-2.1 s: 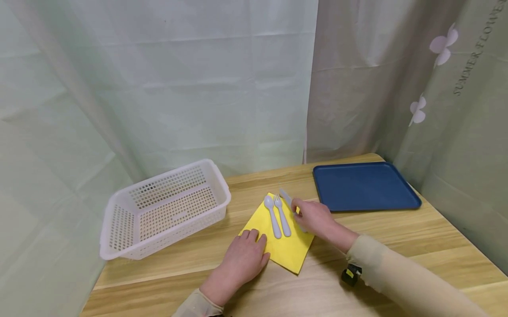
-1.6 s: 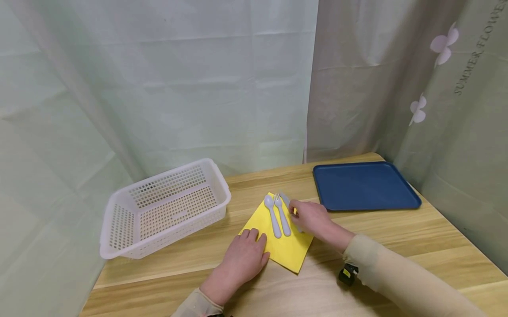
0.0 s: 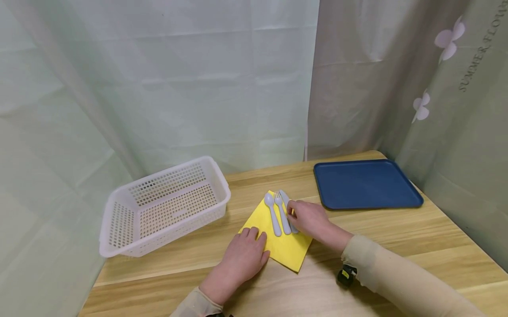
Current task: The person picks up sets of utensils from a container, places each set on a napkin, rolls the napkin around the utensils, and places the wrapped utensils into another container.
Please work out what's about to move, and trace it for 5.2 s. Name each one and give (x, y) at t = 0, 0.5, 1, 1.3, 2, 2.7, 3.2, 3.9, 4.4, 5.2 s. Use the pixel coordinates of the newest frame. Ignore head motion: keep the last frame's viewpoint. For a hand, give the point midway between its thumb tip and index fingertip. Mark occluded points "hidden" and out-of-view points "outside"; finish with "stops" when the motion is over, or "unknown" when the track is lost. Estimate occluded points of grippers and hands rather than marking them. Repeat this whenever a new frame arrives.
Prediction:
gray plastic knife: (288, 209) (288, 208) (290, 209) (305, 210) stops
left hand: (257, 246) (257, 245) (257, 246) (257, 245) (267, 253) (272, 261) (271, 264) (270, 263) (272, 263) (269, 250)
right hand: (280, 218) (281, 216) (286, 218) (288, 221) (294, 237) (295, 253) (296, 256) (296, 256) (294, 253) (290, 239)

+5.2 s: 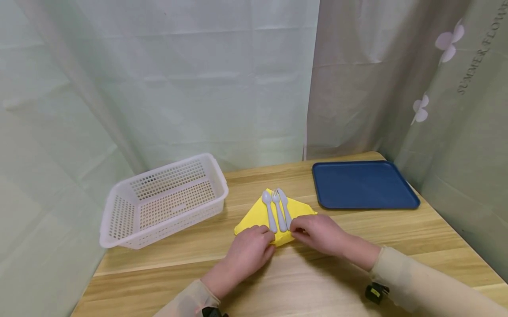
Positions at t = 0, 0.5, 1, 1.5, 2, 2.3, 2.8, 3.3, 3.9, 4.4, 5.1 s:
yellow napkin: (277, 224) (277, 223) (278, 220) (278, 218) (278, 218) (277, 218) (276, 218) (277, 218) (273, 214) stops
left hand: (263, 247) (262, 235) (260, 225) (259, 219) (260, 219) (260, 218) (259, 218) (265, 220) (273, 234) (277, 235) (281, 235)
right hand: (285, 237) (282, 235) (284, 226) (284, 220) (282, 215) (277, 218) (276, 220) (276, 220) (277, 220) (279, 219) (288, 216)

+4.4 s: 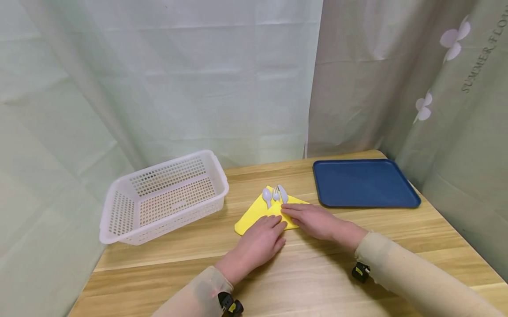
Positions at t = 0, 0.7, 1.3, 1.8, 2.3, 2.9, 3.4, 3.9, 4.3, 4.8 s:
right hand: (279, 217) (289, 214) (299, 215) (299, 219) (296, 215) (300, 221) (298, 222) (294, 218) (289, 217) (284, 218)

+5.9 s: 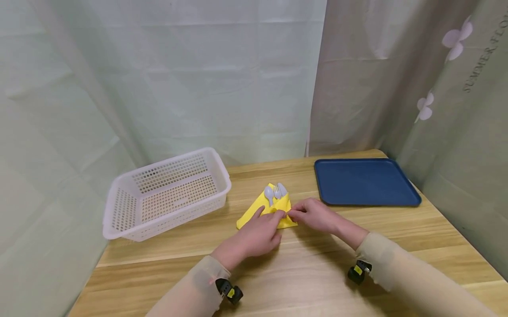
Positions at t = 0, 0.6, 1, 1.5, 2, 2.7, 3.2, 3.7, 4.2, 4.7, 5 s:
right hand: (281, 218) (280, 218) (282, 218) (281, 218) (279, 212) (279, 213) (279, 218) (284, 226) stops

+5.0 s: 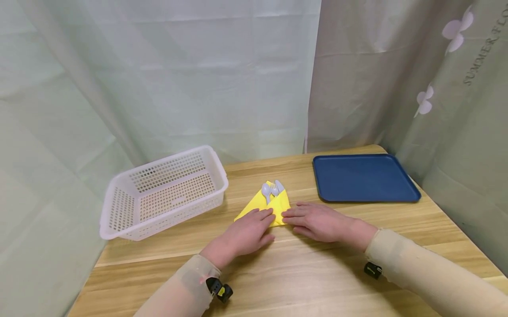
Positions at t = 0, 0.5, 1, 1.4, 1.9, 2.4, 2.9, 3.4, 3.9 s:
left hand: (266, 227) (260, 227) (236, 218) (233, 220) (236, 224) (239, 225) (244, 216) (250, 218) (251, 216)

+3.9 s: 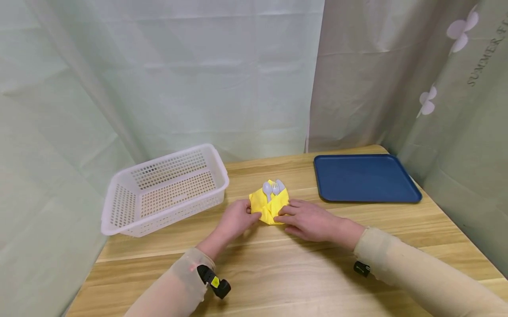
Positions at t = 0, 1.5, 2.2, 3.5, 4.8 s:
yellow napkin: (269, 206) (277, 202) stops
left hand: (252, 214) (265, 209) (265, 211) (273, 220) (271, 225)
right hand: (272, 227) (272, 227) (282, 226) (284, 215) (283, 218)

